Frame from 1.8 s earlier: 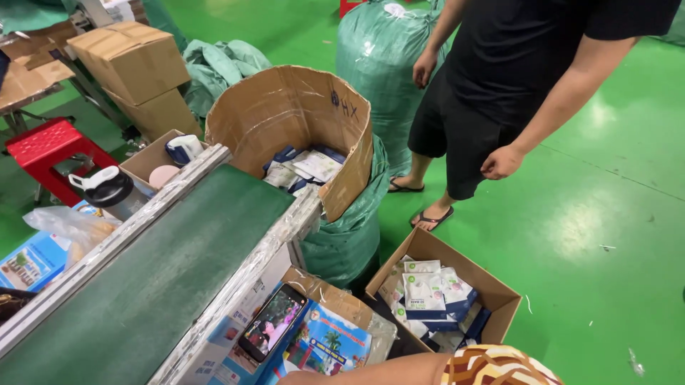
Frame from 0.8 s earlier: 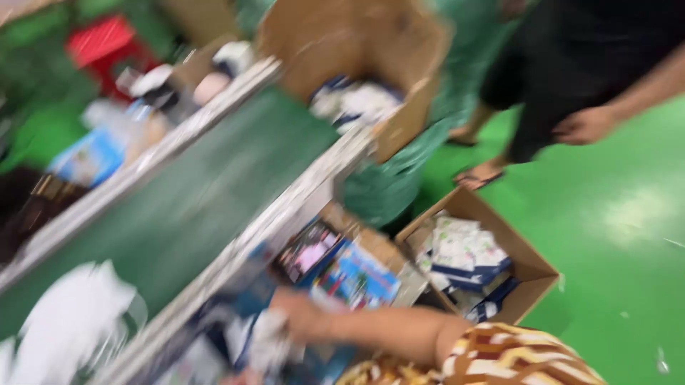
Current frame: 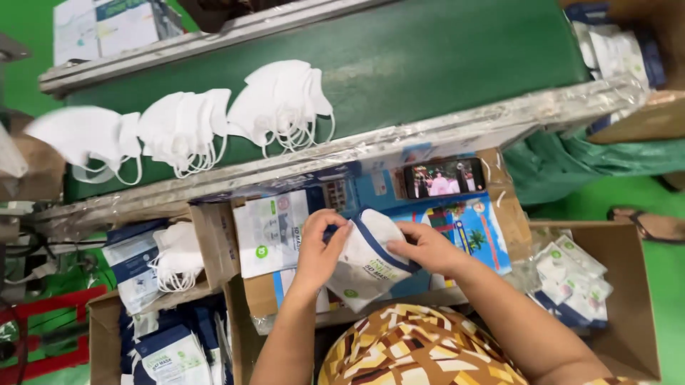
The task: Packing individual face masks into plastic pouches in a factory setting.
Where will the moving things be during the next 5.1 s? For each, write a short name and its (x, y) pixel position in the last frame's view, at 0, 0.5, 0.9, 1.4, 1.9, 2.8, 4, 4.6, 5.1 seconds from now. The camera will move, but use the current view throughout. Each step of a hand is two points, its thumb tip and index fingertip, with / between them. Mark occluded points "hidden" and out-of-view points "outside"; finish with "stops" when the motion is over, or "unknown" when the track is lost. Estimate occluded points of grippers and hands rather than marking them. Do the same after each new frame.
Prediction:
white and navy mask pouch: (366, 264) (375, 262) (379, 254) (395, 245) (584, 268) (567, 261) stops
stack of white face masks: (280, 104) (280, 104) (280, 104) (280, 104) (270, 78) (379, 216) (396, 203) (355, 235) (365, 224)
white and navy mask pouch: (278, 230) (278, 230) (278, 230) (278, 230) (278, 230) (278, 230) (265, 231) (276, 211) (331, 232)
left hand: (347, 229)/(342, 226) (367, 237)/(365, 230) (366, 235)/(364, 225) (366, 229)/(364, 212) (307, 100)/(273, 73) (365, 247)/(341, 185) (318, 223)/(306, 206) (349, 239)/(337, 227) (354, 226)/(338, 199)
right hand: (390, 246)/(383, 234) (387, 243)/(389, 227) (390, 240)/(394, 235) (439, 238)/(438, 230) (593, 294)/(586, 301) (402, 227)/(402, 207) (407, 218)/(399, 207) (368, 237)/(369, 215) (380, 246)/(374, 232)

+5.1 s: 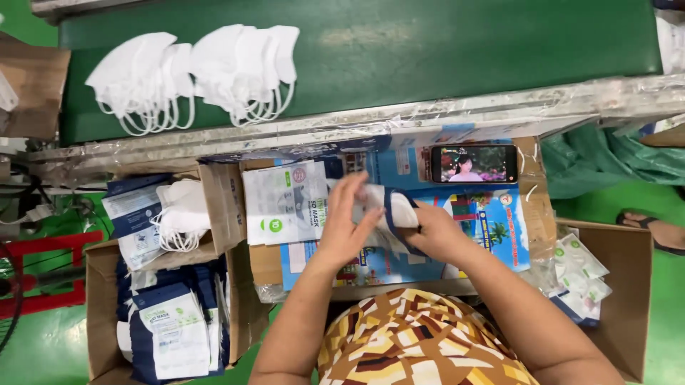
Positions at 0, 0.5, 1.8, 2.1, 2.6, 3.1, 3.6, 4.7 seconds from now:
white and navy mask pouch: (380, 217) (389, 225) (432, 238) (602, 259) (575, 270) stops
stack of white face masks: (244, 67) (244, 67) (244, 67) (341, 59) (300, 62) (460, 179) (433, 246) (441, 250)
left hand: (380, 209)/(366, 179) (368, 195)/(368, 191) (406, 205)/(410, 197) (354, 118)/(339, 74) (325, 72)/(320, 41) (401, 160)/(406, 117) (406, 240)/(411, 187) (349, 209)/(347, 186)
right hand: (399, 233)/(394, 218) (406, 237)/(400, 223) (471, 263)/(485, 260) (613, 293)/(593, 283) (600, 294)/(593, 292) (485, 175)/(508, 124) (409, 241)/(430, 195) (429, 220)/(418, 209)

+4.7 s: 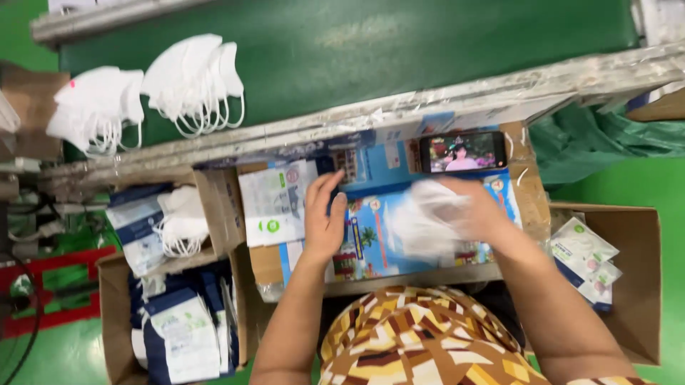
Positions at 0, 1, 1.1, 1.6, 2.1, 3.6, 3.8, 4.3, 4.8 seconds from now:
stack of white face masks: (426, 219) (409, 236) (501, 302) (377, 261) (391, 202) hidden hidden hidden hidden
white and navy mask pouch: (280, 201) (282, 196) (289, 197) (309, 193) (324, 206) (385, 245) (392, 249) (648, 242) (575, 248)
stack of white face masks: (195, 79) (195, 79) (195, 79) (195, 79) (195, 79) (195, 79) (195, 79) (314, 33) (344, 52)
left hand: (344, 196)/(340, 174) (332, 204)/(318, 181) (330, 207)/(325, 190) (344, 192)/(337, 196) (372, 215)/(365, 215) (377, 222)/(376, 215) (384, 223)/(385, 215) (317, 80)/(262, 34) (308, 92)/(294, 70)
right hand: (422, 201)/(411, 192) (428, 236)/(404, 229) (457, 276)/(443, 277) (391, 257)/(386, 244) (385, 223)/(379, 202) (404, 229)/(405, 223) (422, 238)/(422, 233) (677, 278)/(663, 274) (619, 232)/(622, 217)

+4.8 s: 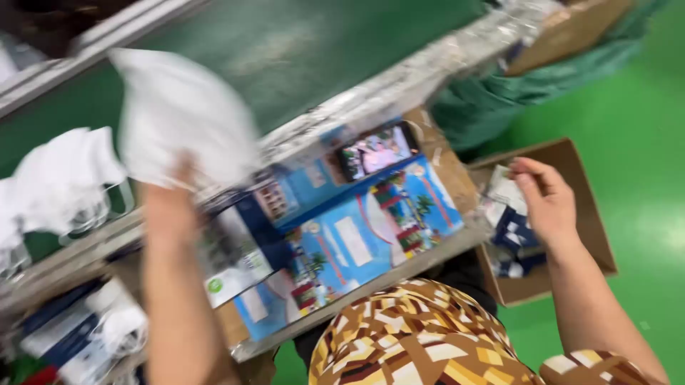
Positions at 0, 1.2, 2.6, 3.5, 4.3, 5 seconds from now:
stack of white face masks: (184, 123) (445, 271) (312, 239) hidden hidden hidden
white and navy mask pouch: (238, 248) (231, 252) (320, 273) (330, 280) (518, 171) (474, 209)
stack of white face masks: (66, 180) (66, 180) (66, 180) (66, 180) (165, 128) (299, 205)
left hand: (186, 158)/(163, 141) (272, 248)/(248, 233) (282, 247)/(282, 245) (317, 267)/(314, 258) (196, 146)/(133, 127) (278, 237)/(283, 224)
right hand: (520, 177)/(518, 163) (375, 251)/(356, 250) (331, 259)/(320, 243) (335, 259)/(325, 256) (541, 187)/(530, 182) (389, 203)/(368, 172)

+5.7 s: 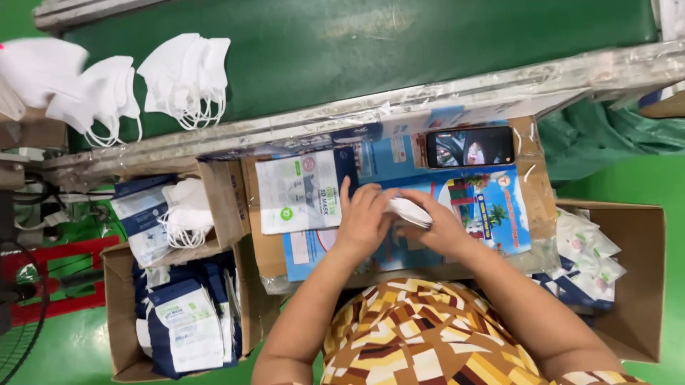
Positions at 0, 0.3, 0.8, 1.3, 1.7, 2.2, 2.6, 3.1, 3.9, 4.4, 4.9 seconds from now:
stack of white face masks: (408, 212) (403, 220) (505, 264) (381, 237) (409, 210) (388, 221) hidden hidden hidden hidden hidden
white and navy mask pouch: (303, 191) (303, 191) (293, 195) (298, 189) (351, 208) (383, 248) (392, 247) (399, 253) (589, 270) (585, 257) (585, 257)
stack of white face masks: (184, 75) (184, 75) (184, 75) (184, 75) (184, 75) (184, 75) (184, 75) (184, 75) (276, 48) (376, 196) (412, 218)
left hand: (390, 217)/(394, 190) (391, 227)/(396, 198) (352, 201)/(338, 181) (332, 183)/(326, 188) (383, 227)/(375, 227) (363, 214)/(361, 213) (378, 228)/(371, 216) (385, 236)/(385, 228) (311, 80)/(269, 37) (346, 212)/(348, 199) (359, 241)/(336, 187)
right hand: (401, 233)/(404, 196) (391, 241)/(395, 208) (428, 215)/(428, 212) (399, 250)/(390, 237) (400, 216)/(402, 208) (400, 239)/(389, 231) (399, 244)/(397, 231) (405, 239)/(411, 234) (606, 303)/(594, 305) (508, 222)/(511, 192) (416, 232)/(422, 211)

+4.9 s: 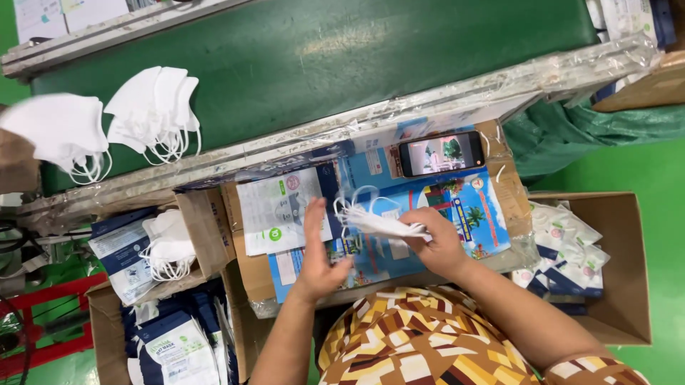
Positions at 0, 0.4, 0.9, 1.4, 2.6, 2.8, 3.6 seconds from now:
stack of white face masks: (383, 224) (386, 232) (441, 307) (390, 220) (376, 228) (376, 237) hidden
white and navy mask pouch: (284, 210) (284, 210) (283, 212) (285, 208) (356, 241) (367, 260) (379, 257)
left hand: (343, 249)/(315, 199) (372, 248)/(375, 212) (334, 214)/(320, 192) (334, 208)/(326, 197) (367, 230)/(357, 223) (353, 226)/(347, 217) (372, 241)/(369, 235)
right hand: (400, 234)/(402, 214) (387, 249)/(386, 211) (450, 256)/(427, 251) (410, 233)/(396, 209) (383, 248)/(372, 236) (386, 254)/(379, 237) (387, 238)/(384, 233)

